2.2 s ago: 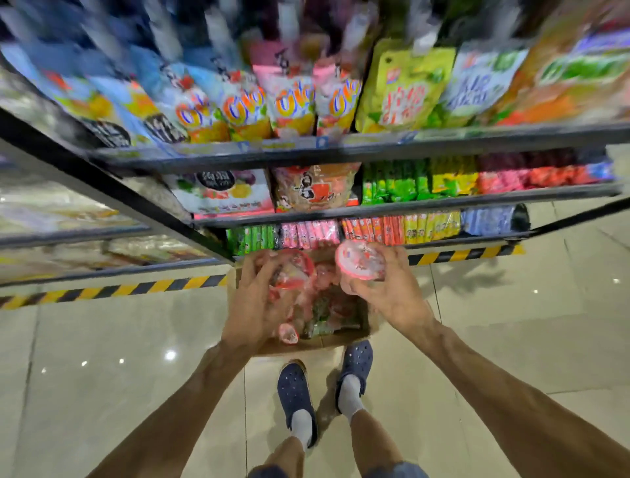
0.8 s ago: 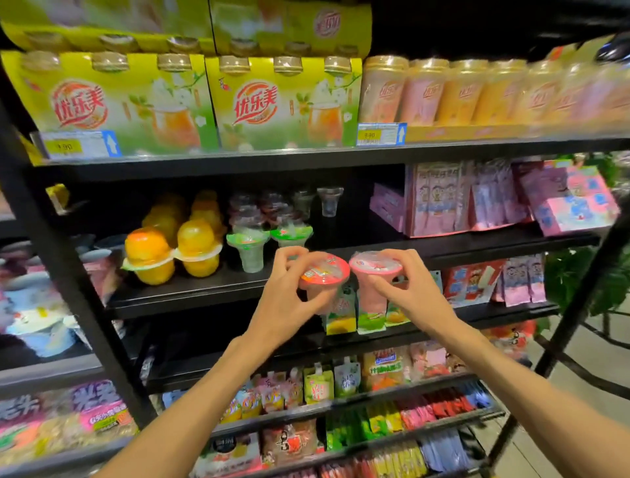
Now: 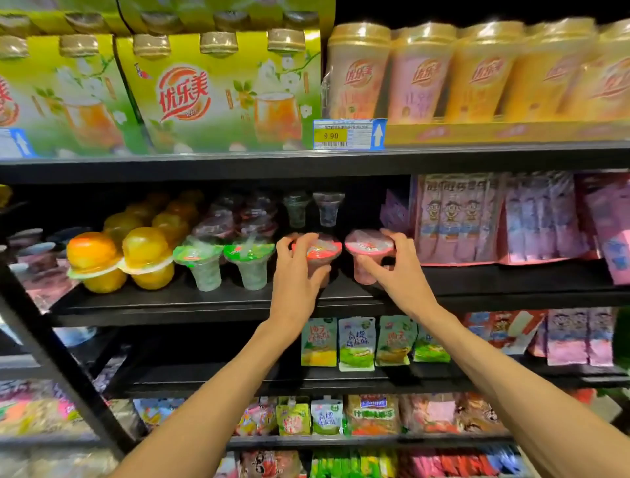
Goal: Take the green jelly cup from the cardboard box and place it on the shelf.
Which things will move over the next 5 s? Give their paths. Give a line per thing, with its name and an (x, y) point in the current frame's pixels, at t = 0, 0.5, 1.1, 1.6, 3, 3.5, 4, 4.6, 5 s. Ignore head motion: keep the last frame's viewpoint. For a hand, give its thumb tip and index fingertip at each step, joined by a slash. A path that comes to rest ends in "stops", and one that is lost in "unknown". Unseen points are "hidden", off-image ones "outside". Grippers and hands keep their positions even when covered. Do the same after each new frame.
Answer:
pink jelly cup with red rim: (321, 258) (313, 233) (304, 216) (298, 218) (298, 222) (298, 222) (298, 222) hidden hidden
pink jelly cup with pink lid: (369, 254) (367, 252) (367, 252) (366, 251) (335, 219) (336, 223) (336, 223) (336, 223) hidden
left hand: (325, 268)/(318, 237) (304, 255)/(304, 220) (305, 235)/(295, 212) (320, 249)/(305, 212) (336, 305)/(316, 281) (334, 306)/(315, 280) (304, 376)/(301, 324) outside/(241, 457) outside
right hand: (361, 259)/(378, 232) (357, 263)/(377, 250) (356, 262)/(374, 247) (355, 261)/(373, 249) (327, 229)/(350, 197) (342, 266)/(363, 234) (346, 358)/(371, 294) outside/(300, 441) outside

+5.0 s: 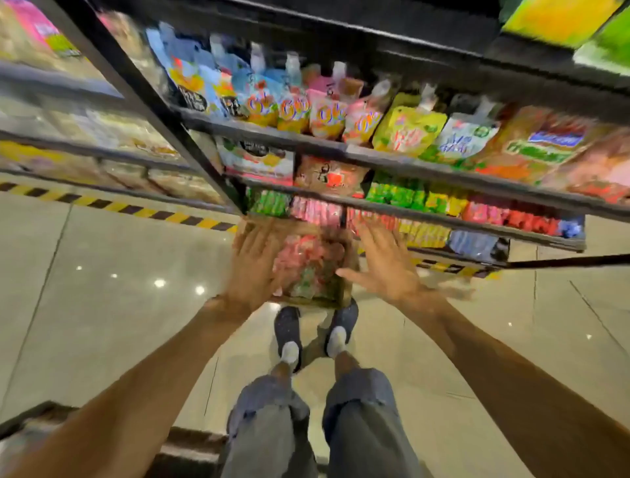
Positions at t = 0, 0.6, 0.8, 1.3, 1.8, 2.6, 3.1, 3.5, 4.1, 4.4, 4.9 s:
pale jelly cup with red rim: hidden hidden (280, 282) (279, 282) (277, 281) (277, 278) (282, 256) (280, 226) (295, 56) hidden hidden
pink jelly cup with red lid: hidden hidden hidden (318, 279) (318, 279) (317, 278) (317, 253) (327, 218) (443, 95) outside hidden
left hand: (292, 265)/(283, 232) (293, 297)/(283, 277) (286, 292)/(270, 279) (285, 290)/(267, 279) (285, 288)/(271, 273) (284, 285)/(273, 269) (292, 260)/(276, 244) (289, 242)/(273, 208) (308, 87)/outside unknown
right hand: (337, 269)/(357, 218) (314, 295)/(328, 269) (313, 294)/(326, 272) (311, 288)/(321, 269) (307, 282)/(322, 269) (311, 285)/(324, 271) (312, 264)/(320, 240) (318, 231)/(333, 200) (420, 134)/(461, 39) unknown

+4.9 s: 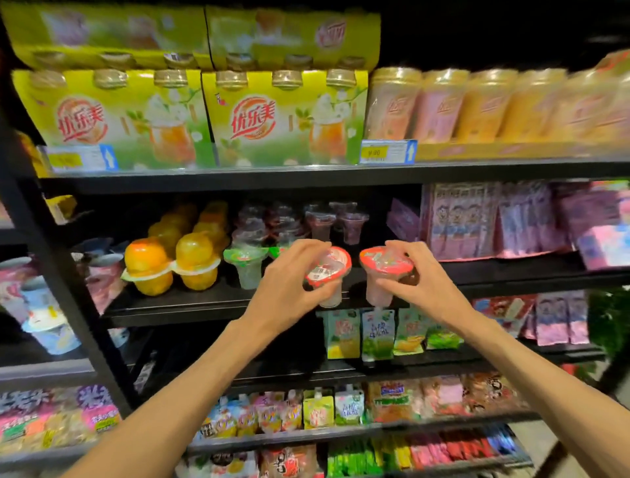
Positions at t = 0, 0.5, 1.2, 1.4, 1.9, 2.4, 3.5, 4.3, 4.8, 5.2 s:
pale jelly cup with red rim: (330, 273) (357, 262) (338, 236) (335, 233) (329, 230) (328, 241) stops
pink jelly cup with red lid: (385, 272) (401, 258) (394, 254) (393, 253) (394, 253) (380, 245) (365, 240) stops
left hand: (335, 280)/(331, 247) (365, 266)/(354, 242) (333, 257)/(333, 247) (327, 263)/(332, 234) (336, 257)/(340, 217) (366, 294)/(344, 272) (354, 303)/(338, 282) (318, 410)/(318, 370) outside outside
right hand: (380, 282)/(385, 246) (395, 267)/(405, 234) (388, 265)/(401, 235) (387, 265)/(400, 237) (386, 265)/(399, 237) (375, 255)/(393, 257) (365, 260)/(388, 241) (347, 404)/(362, 348) outside outside

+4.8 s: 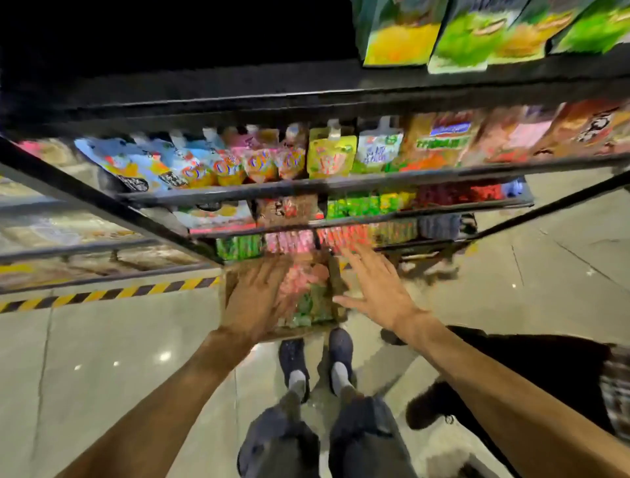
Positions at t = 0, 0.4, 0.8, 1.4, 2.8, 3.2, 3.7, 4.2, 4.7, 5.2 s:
green jelly cup: hidden hidden hidden (305, 306) (281, 298) (281, 292) (274, 267) (268, 194) outside hidden
green jelly cup: hidden hidden (318, 291) (318, 291) (315, 294) (313, 288) (318, 261) (378, 192) outside hidden
left hand: (291, 290)/(284, 266) (299, 331)/(296, 314) (314, 320)/(305, 304) (304, 308)/(310, 305) (289, 304)/(281, 288) (291, 300)/(282, 279) (287, 283)/(272, 248) (283, 225)/(276, 157) unknown
right hand: (332, 294)/(344, 242) (319, 318)/(328, 289) (315, 320)/(325, 296) (315, 313)/(324, 295) (313, 296)/(318, 294) (308, 291)/(320, 275) (314, 274)/(321, 246) (371, 213)/(388, 158) outside unknown

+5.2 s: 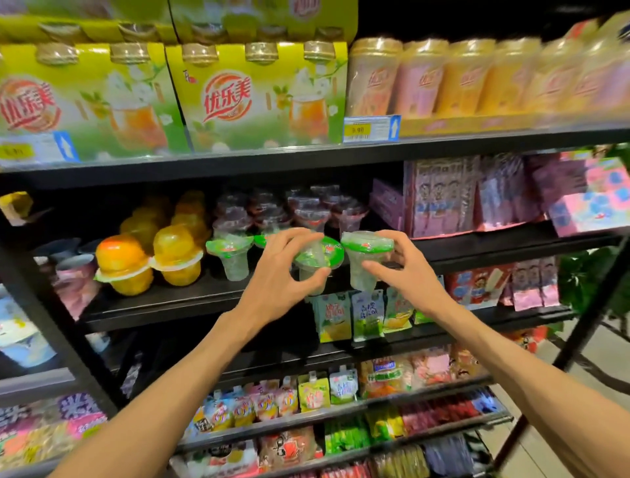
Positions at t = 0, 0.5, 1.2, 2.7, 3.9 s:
green jelly cup: (318, 260) (334, 240) (328, 237) (325, 240) hidden
green jelly cup: (366, 257) (384, 241) (368, 236) (367, 233) hidden
left hand: (326, 269)/(323, 238) (346, 246)/(332, 218) (335, 242)/(324, 222) (311, 393)/(301, 361) outside
right hand: (366, 262)/(374, 237) (383, 250)/(390, 224) (368, 244)/(374, 219) (341, 397)/(331, 336) outside

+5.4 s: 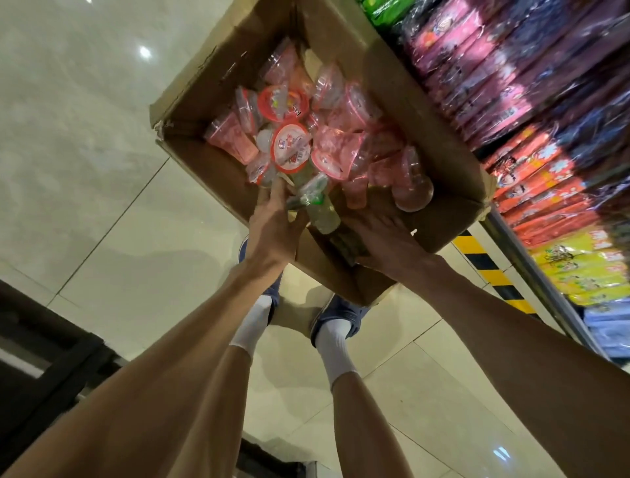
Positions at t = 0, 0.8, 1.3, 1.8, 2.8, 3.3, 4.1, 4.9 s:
green jelly cup: (318, 205) (312, 200) (314, 193) (298, 149) hidden hidden hidden hidden
green jelly cup: (348, 244) (343, 249) (357, 221) (403, 203) hidden hidden hidden hidden
left hand: (307, 210)/(294, 183) (304, 200)/(302, 177) (322, 209)/(310, 174) (305, 180)/(281, 108) unknown
right hand: (355, 266)/(341, 217) (350, 249)/(330, 229) (346, 239)/(361, 198) (365, 238)/(416, 153) unknown

